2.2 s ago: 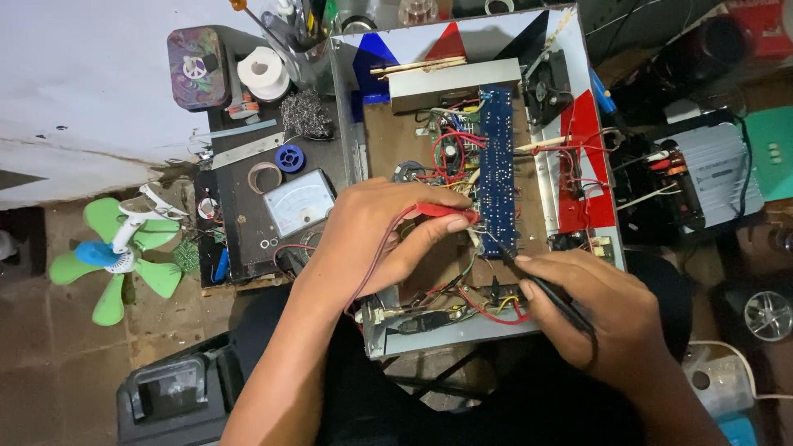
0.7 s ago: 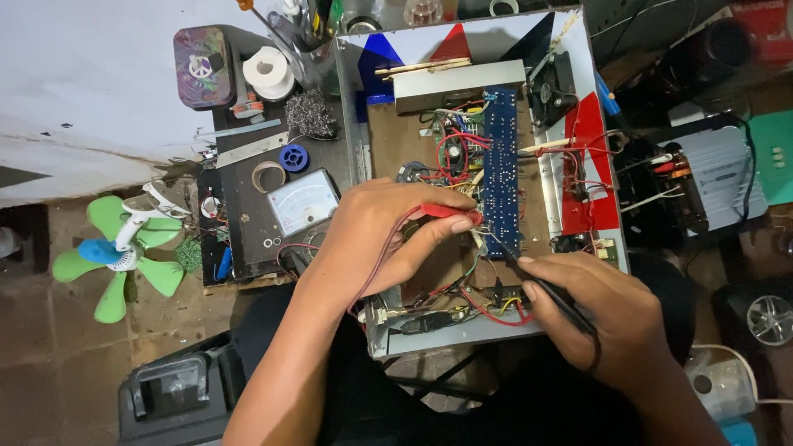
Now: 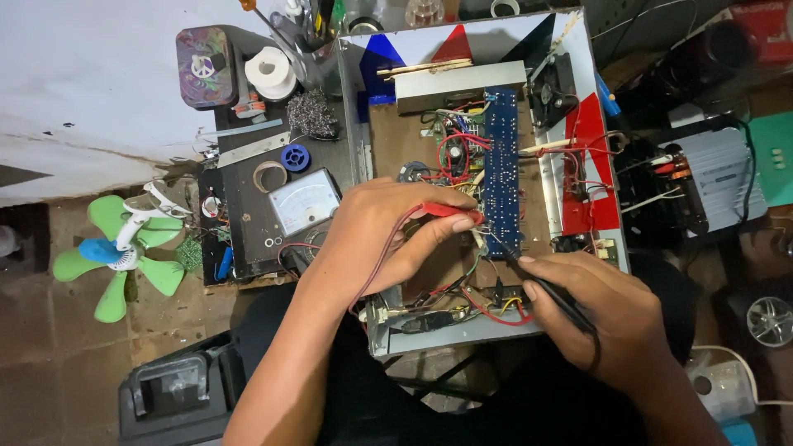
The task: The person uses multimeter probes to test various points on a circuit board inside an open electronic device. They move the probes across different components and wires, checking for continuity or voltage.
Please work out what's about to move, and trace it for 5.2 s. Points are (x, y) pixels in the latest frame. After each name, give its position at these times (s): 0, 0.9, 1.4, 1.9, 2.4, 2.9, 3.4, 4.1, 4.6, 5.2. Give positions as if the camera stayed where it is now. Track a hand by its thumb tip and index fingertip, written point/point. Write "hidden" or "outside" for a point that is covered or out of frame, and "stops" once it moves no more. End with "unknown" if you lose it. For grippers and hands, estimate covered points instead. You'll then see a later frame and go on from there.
black multimeter probe: (548, 289) (566, 283) (568, 291) (561, 297) (556, 296) (550, 294) (549, 293) (549, 293) (548, 292) (561, 286)
left hand: (476, 223)/(477, 213) (453, 207)/(462, 188) (467, 220)/(472, 207) (473, 221)/(477, 210) (474, 223)/(475, 211) (470, 225)/(471, 208) (471, 228)/(471, 210) (472, 227)/(472, 213) (472, 228)/(473, 213) (464, 220)/(469, 207)
right hand: (529, 292)/(524, 265) (547, 281)/(544, 258) (547, 284)/(545, 264) (539, 290)/(534, 269) (528, 291)/(524, 269) (528, 291)/(523, 268) (527, 293)/(520, 268) (528, 292)/(522, 267) (528, 292)/(522, 267) (541, 290)/(539, 266)

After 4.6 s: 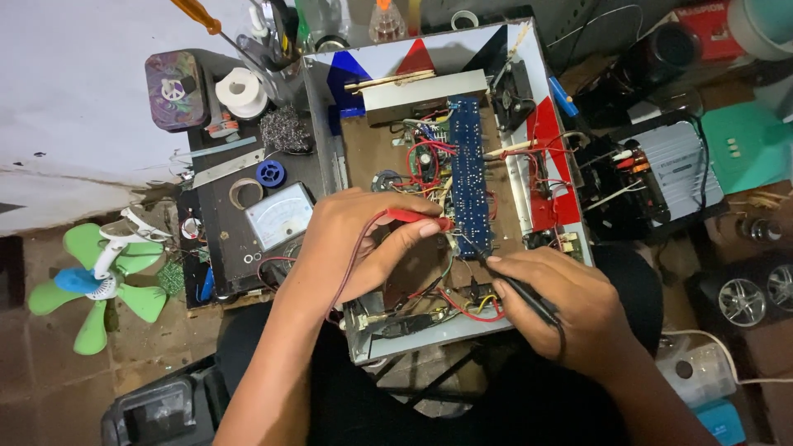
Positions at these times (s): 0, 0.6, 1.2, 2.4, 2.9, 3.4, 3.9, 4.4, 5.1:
red multimeter probe: (419, 218) (411, 216) (299, 193) (258, 237) (296, 244) (312, 227) (343, 205) (315, 217) (313, 209)
black multimeter probe: (517, 286) (527, 279) (549, 274) (563, 286) (571, 286) (587, 282) (648, 196) (672, 205) (648, 212)
left hand: (439, 229)/(439, 215) (428, 222)/(433, 209) (298, 188)/(314, 177) (253, 228)/(273, 210) (314, 245)/(310, 217) (330, 227)/(322, 199) (359, 209)/(356, 179) (325, 223)/(324, 192) (325, 216)/(312, 177)
right hand: (498, 287)/(491, 264) (510, 284)/(507, 262) (532, 272)/(539, 247) (548, 264)/(544, 257) (547, 269)/(535, 264) (546, 274)/(543, 251) (622, 201)/(613, 163) (642, 200)/(643, 176) (626, 220)/(622, 186)

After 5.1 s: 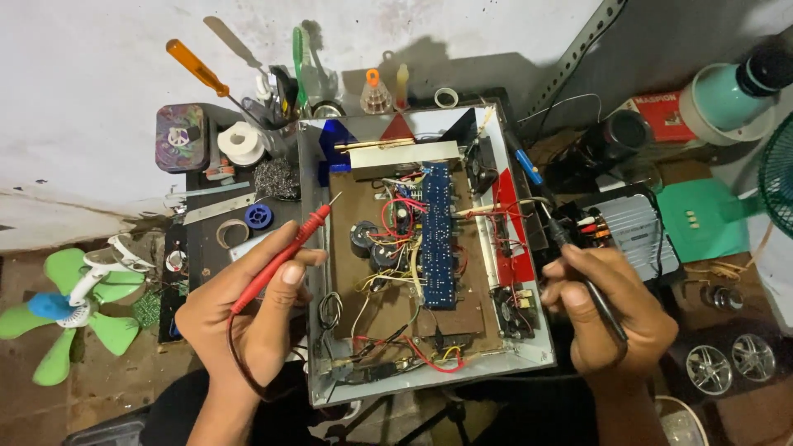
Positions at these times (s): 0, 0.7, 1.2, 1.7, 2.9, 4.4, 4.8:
red multimeter probe: (284, 256) (306, 266) (343, 291) (370, 307) stops
black multimeter probe: (585, 279) (576, 263) (553, 264) (550, 263) (537, 271) (470, 239) (471, 239)
left hand: (293, 264)/(287, 228) (317, 283)/(325, 245) (364, 308)/(362, 270) (387, 308)/(396, 299) stops
right hand: (566, 284)/(563, 254) (563, 273)/(566, 240) (542, 264)/(537, 241) (537, 265)/(534, 241) (522, 269)/(522, 244) (456, 245)/(448, 220) (459, 239)/(446, 222)

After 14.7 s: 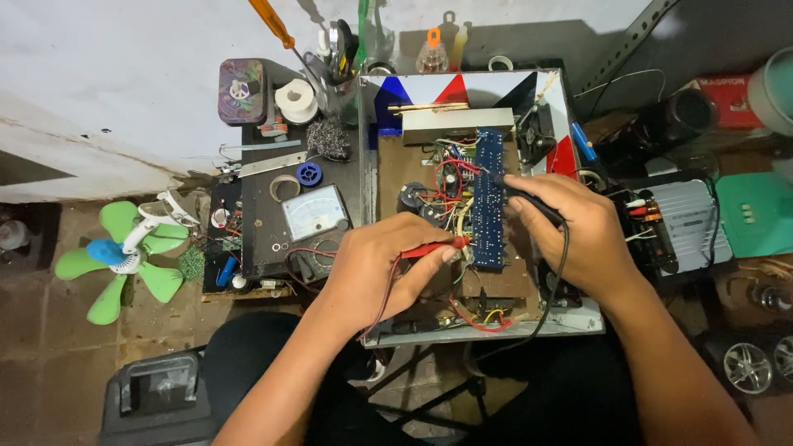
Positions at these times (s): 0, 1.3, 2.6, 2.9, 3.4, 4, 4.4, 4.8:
red multimeter probe: (434, 248) (391, 388) outside (306, 445) outside (276, 344) (445, 231) (452, 235)
black multimeter probe: (529, 198) (472, 442) (403, 399) (349, 396) (188, 440) (448, 406) (625, 251) (600, 239)
left hand: (452, 253)/(460, 241) (411, 445)/(401, 389) outside outside/(336, 410) (245, 442)/(266, 430) (282, 375)/(275, 291) (433, 236)/(448, 223) (438, 240)/(453, 234)
right hand: (513, 197)/(503, 180) outside/(452, 370) outside/(380, 398) outside/(333, 403) outside (423, 414)/(416, 359) (624, 257)/(624, 233) (595, 244)/(595, 225)

